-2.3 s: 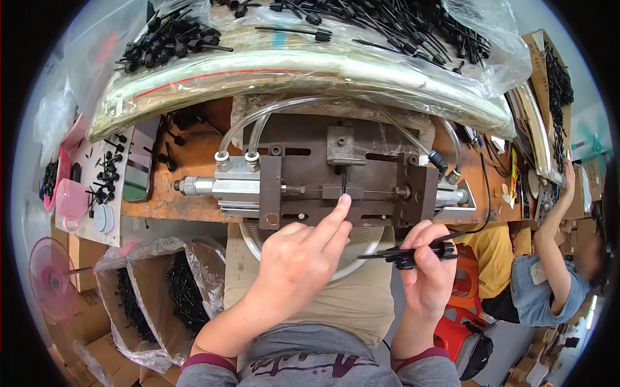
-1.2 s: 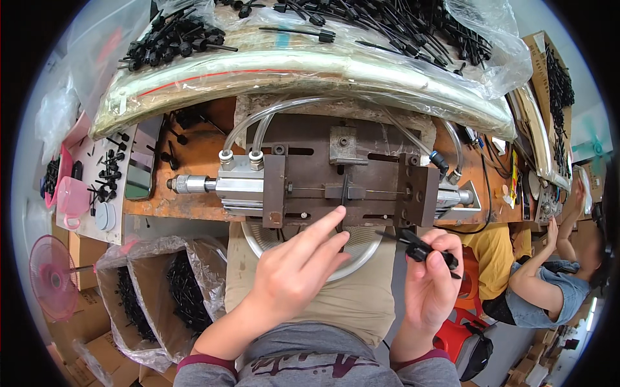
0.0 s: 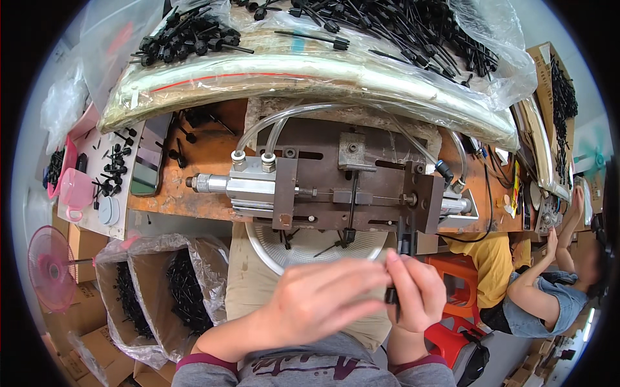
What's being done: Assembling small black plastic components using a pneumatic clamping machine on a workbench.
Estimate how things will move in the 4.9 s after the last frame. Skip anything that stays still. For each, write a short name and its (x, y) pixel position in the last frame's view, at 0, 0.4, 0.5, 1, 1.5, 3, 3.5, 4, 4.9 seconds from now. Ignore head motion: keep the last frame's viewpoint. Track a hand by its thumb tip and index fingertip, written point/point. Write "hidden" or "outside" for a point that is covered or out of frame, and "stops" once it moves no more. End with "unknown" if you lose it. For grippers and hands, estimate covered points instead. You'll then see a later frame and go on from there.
bunch of black plastic stems: (399, 266) (414, 247) (420, 247) (424, 273) (405, 271) hidden hidden hidden hidden
black plastic stem with cap: hidden (361, 223) (354, 201) (354, 192) (351, 207) hidden hidden hidden hidden
black plastic stem with cap: hidden hidden hidden hidden (393, 264) (347, 250) hidden hidden hidden
black plastic stem with cap: hidden hidden hidden hidden hidden (369, 221) (355, 190) (351, 218) hidden
left hand: (375, 295)/(375, 276) (353, 272)/(360, 251) (349, 260)/(354, 240) (345, 249)/(349, 234) (370, 303)/(380, 285) (337, 302)/(341, 281) (342, 316)/(340, 288) (334, 318)/(330, 295) (334, 312)/(331, 294)
right hand: (389, 272)/(392, 254) (396, 254)/(405, 247) (401, 250)/(416, 246) (413, 276)/(430, 266) (375, 273)/(384, 271) (362, 264)/(366, 252) (350, 246)/(353, 233) (410, 74)/(420, 67) (448, 29)/(453, 41)

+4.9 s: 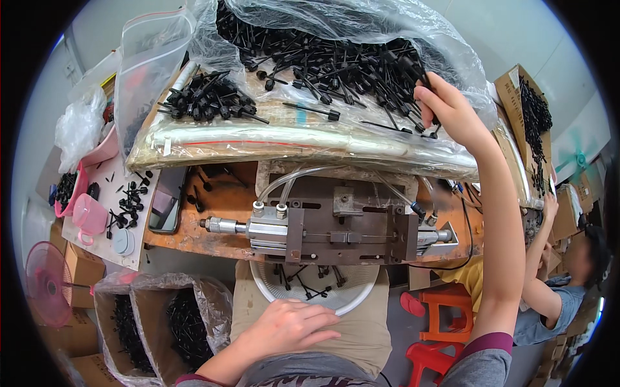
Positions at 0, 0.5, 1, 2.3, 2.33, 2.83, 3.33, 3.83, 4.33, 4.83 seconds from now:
bunch of black plastic stems: (426, 92) (363, 268) (380, 246) (384, 270) (384, 270) (371, 299) (401, 256) (401, 263) (401, 261) (401, 273)
black plastic stem with cap: hidden hidden (353, 298) (344, 231) (345, 231) (346, 253) hidden hidden hidden hidden
black plastic stem with cap: hidden hidden hidden hidden hidden hidden (367, 282) (365, 289) (354, 277) (345, 232)
left hand: (335, 332)/(332, 317) (320, 293)/(329, 264) (337, 333)/(343, 315) (341, 276)/(343, 263) (341, 276)/(343, 263) (350, 300)/(358, 276) (351, 326)/(354, 304) (344, 330)/(347, 315) (346, 315)/(346, 299) (343, 276)/(345, 263)
right hand: (415, 93)/(420, 102) (367, 280)/(370, 267) (372, 268)/(362, 270) (377, 282)/(368, 279) (375, 284)/(366, 279) (358, 311)/(359, 302) (389, 265)/(370, 257) (378, 273)/(367, 277) (386, 264)/(375, 257) (402, 269)/(386, 273)

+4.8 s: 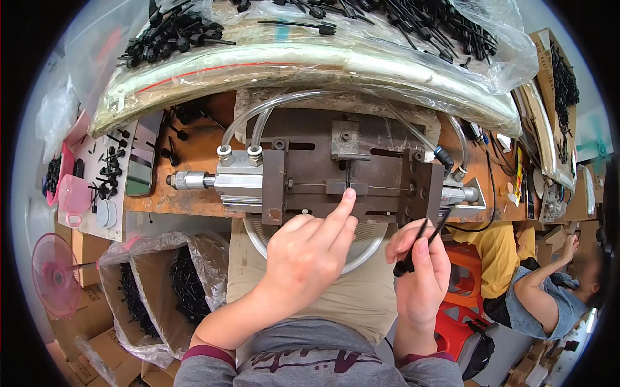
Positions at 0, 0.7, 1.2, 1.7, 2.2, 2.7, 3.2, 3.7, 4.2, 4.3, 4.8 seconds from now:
bunch of black plastic stems: (418, 242) (405, 240) hidden hidden hidden hidden hidden hidden hidden hidden hidden
black plastic stem with cap: (348, 181) (346, 197) hidden hidden hidden hidden hidden hidden hidden hidden hidden
black plastic stem with cap: hidden (384, 260) (352, 202) (349, 181) (349, 180) hidden hidden hidden hidden hidden hidden
black plastic stem with cap: hidden hidden (416, 243) (418, 250) (389, 262) (379, 262) (380, 261) (378, 261) (348, 180) stops
left hand: (345, 237)/(347, 222) (360, 295)/(360, 266) (344, 262)/(354, 240) (342, 240)/(348, 221) (344, 239)/(346, 222) (347, 310)/(361, 293) (347, 312)/(362, 296) (347, 313)/(357, 295) (341, 240)/(343, 226) (343, 236)/(345, 222) (343, 237)/(348, 216)
right hand: (421, 238)/(400, 240) (389, 247)/(382, 245) (426, 234)/(389, 245) (425, 246)/(402, 250) (383, 264)/(381, 255) (381, 257)/(375, 250) (394, 245)/(382, 243) (391, 248)/(382, 239) (381, 261)/(379, 245) (375, 265)/(372, 251) (339, 299)/(335, 288)

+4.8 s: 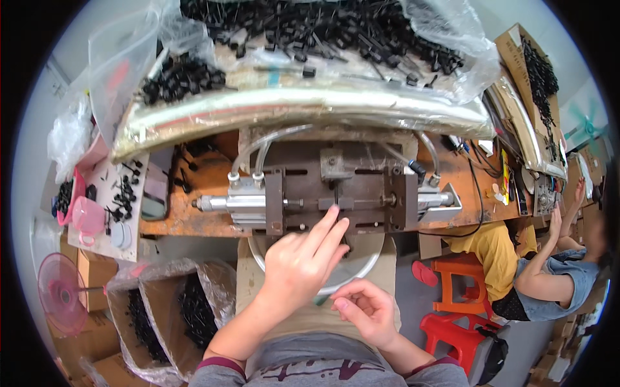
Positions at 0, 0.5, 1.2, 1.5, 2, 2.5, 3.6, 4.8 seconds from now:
bunch of black plastic stems: hidden hidden hidden hidden hidden hidden (339, 54) (356, 50)
left hand: (338, 248)/(340, 228) outside unknown
right hand: (338, 304)/(334, 295) (324, 306)/(321, 301) (316, 299)/(317, 296) (316, 295)/(317, 284) (326, 299)/(323, 292) (415, 131)/(416, 125) (342, 61)/(334, 49) (354, 61)/(363, 53)

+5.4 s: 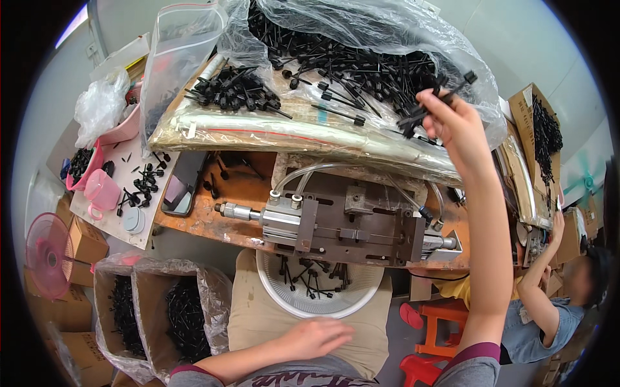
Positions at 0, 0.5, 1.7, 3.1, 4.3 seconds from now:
bunch of black plastic stems: (434, 104) (398, 244) (418, 268) (427, 271) (410, 292)
left hand: (346, 340)/(350, 331) (354, 295)/(363, 274) (348, 273)/(352, 261) (348, 273)/(350, 261) (349, 280)/(353, 265)
right hand: (424, 96)/(418, 99) (382, 247)/(376, 242) (428, 260)/(416, 263) (431, 265)/(413, 265) (402, 280)/(391, 269)

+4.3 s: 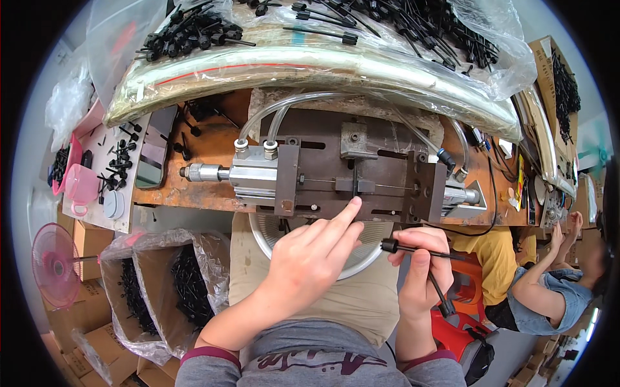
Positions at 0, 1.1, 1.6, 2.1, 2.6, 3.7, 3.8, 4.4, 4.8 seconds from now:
bunch of black plastic stems: (428, 266) (438, 263) (445, 284) hidden hidden hidden hidden hidden hidden
black plastic stem with cap: hidden (363, 205) (355, 177) (353, 199) hidden hidden hidden hidden hidden
black plastic stem with cap: hidden hidden hidden (380, 274) (356, 182) (350, 219) (350, 219) hidden hidden
bunch of black plastic stems: hidden hidden hidden hidden (328, 27) (405, 208) (406, 209) (460, 248) (420, 268)
black plastic stem with cap: hidden hidden hidden hidden hidden (380, 221) (382, 222) (355, 177) (356, 177)
left hand: (351, 245)/(356, 227) (353, 262)/(360, 243) (349, 237)/(353, 220) (374, 301)/(384, 276) (354, 243)/(352, 230) (358, 271)/(361, 249) (356, 274)/(362, 253) (349, 237)/(352, 221) (350, 237)/(352, 220)
right hand: (418, 251)/(404, 234) (411, 237)/(397, 240) (447, 248)/(422, 240) (374, 203)/(381, 175) (329, 38)/(323, 5) (368, 226)/(366, 227) (369, 229)/(367, 231) (432, 241)/(440, 225) (401, 245)/(416, 240)

